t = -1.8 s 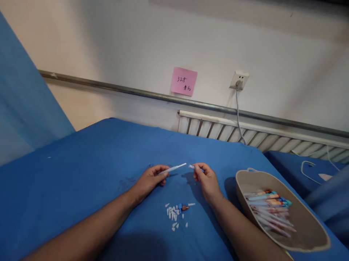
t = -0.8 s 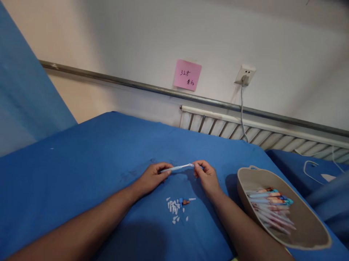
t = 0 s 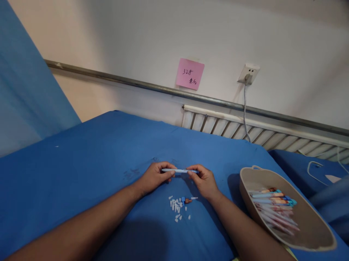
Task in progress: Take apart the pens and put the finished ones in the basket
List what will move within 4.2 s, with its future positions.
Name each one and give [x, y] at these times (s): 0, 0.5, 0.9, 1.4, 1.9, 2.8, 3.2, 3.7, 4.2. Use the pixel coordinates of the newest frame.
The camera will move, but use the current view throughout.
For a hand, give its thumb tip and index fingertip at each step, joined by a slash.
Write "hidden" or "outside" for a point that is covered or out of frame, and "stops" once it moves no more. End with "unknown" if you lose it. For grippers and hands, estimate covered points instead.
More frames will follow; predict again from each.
left hand: [176, 173]/[177, 173] [177, 171]/[175, 165] [178, 172]/[175, 172] [177, 172]/[177, 166] [178, 176]/[177, 166] [176, 172]/[176, 165] [176, 174]/[176, 172] stops
right hand: [189, 172]/[186, 171] [190, 170]/[188, 170] [188, 172]/[187, 172] [190, 171]/[188, 171] [190, 171]/[189, 171] [189, 168]/[190, 170] [188, 168]/[190, 170] [190, 167]/[191, 167] [194, 169]/[194, 170]

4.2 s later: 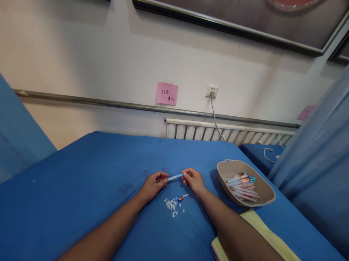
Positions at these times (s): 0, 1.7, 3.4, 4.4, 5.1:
light blue pen: [174, 178] [246, 169] hidden hidden hidden
left hand: [170, 180]/[169, 178] [242, 173]/[242, 172] [192, 174]/[189, 177] [188, 217]/[184, 191] [180, 192]/[181, 191]
right hand: [183, 172]/[183, 174] [184, 164]/[181, 168] [181, 171]/[181, 174] [183, 175]/[182, 176] [182, 175]/[181, 176]

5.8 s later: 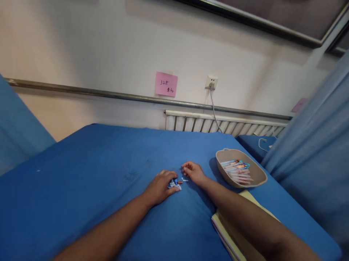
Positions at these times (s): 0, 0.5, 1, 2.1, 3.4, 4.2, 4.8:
left hand: [180, 190]/[180, 179] [175, 188]/[178, 179] [172, 176]/[171, 174] [172, 179]/[174, 177] unknown
right hand: [183, 168]/[182, 168] [181, 177]/[178, 176] [185, 171]/[183, 172] [179, 178]/[176, 179] [231, 142]/[278, 126] [219, 138]/[235, 116] [243, 155]/[245, 150]

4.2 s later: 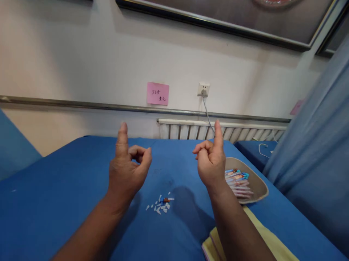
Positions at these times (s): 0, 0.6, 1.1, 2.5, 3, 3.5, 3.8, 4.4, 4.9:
beige plastic basket: [240, 182] [235, 180] [209, 166] [170, 164] [166, 161] [148, 152] [161, 157] [222, 157] [226, 164]
bunch of pastel pens: [238, 183] [232, 182] [207, 169] [160, 188] [161, 199] [162, 200] [167, 195] stops
left hand: [151, 151]/[121, 124] [163, 160]/[161, 139] [166, 181]/[165, 172] [149, 171]/[152, 164] [146, 167]/[149, 163] [134, 163]/[137, 160] [142, 165]/[147, 162] [156, 171]/[159, 166] [159, 173]/[163, 170]
right hand: [204, 150]/[219, 124] [241, 165]/[243, 158] [227, 165]/[224, 168] [163, 179]/[166, 174] [159, 190]/[167, 185] [162, 188]/[163, 182] [177, 166]/[180, 163] [219, 171]/[218, 168] [188, 174]/[188, 172]

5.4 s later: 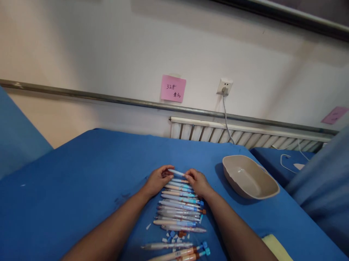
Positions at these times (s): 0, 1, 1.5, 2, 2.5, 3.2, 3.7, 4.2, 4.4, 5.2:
light blue pen: [177, 173] [180, 170] [182, 170] [172, 165] [173, 169] [175, 169] [177, 167] stops
light blue pen with brown top: hidden [183, 177] [183, 177] [183, 177] [183, 177] [183, 177] [179, 173] [179, 174] [180, 175] [171, 169]
left hand: [174, 176]/[175, 170] [174, 171]/[175, 167] [173, 175]/[177, 169] [168, 167]/[168, 166] [167, 170]/[169, 169] [171, 171]/[173, 167] [172, 173]/[176, 170] [174, 173]/[176, 165] [173, 172]/[174, 162] [168, 169]/[171, 164]
right hand: [186, 176]/[185, 179] [186, 172]/[187, 175] [187, 172]/[187, 175] [197, 168]/[197, 171] [189, 171]/[188, 172] [189, 172]/[189, 170] [185, 176]/[183, 177] [186, 176]/[184, 176] [186, 176]/[184, 177] [190, 173]/[190, 174]

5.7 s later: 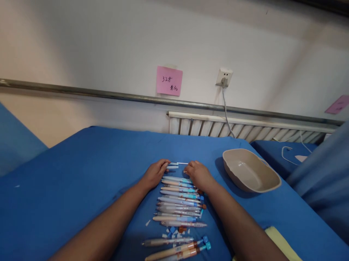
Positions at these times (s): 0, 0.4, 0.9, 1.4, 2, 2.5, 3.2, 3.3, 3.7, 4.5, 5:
thin white pen refill: hidden hidden [198, 173] [183, 164] hidden hidden hidden hidden hidden hidden hidden
left hand: [168, 164]/[171, 164] [170, 166]/[172, 167] [170, 166]/[172, 167] [173, 172]/[177, 166] [178, 174]/[178, 175] [172, 168]/[172, 169] [173, 167]/[174, 165] [173, 167]/[174, 165] [173, 168]/[173, 166] [171, 168]/[173, 166] [174, 169]/[176, 167]
right hand: [186, 172]/[184, 172] [189, 174]/[187, 176] [190, 161]/[189, 161] [183, 168]/[184, 168] [181, 173]/[181, 172] [194, 172]/[193, 173] [181, 172]/[180, 171] [183, 171]/[182, 171] [187, 170]/[186, 170] [189, 178]/[185, 177] [186, 173]/[185, 174]

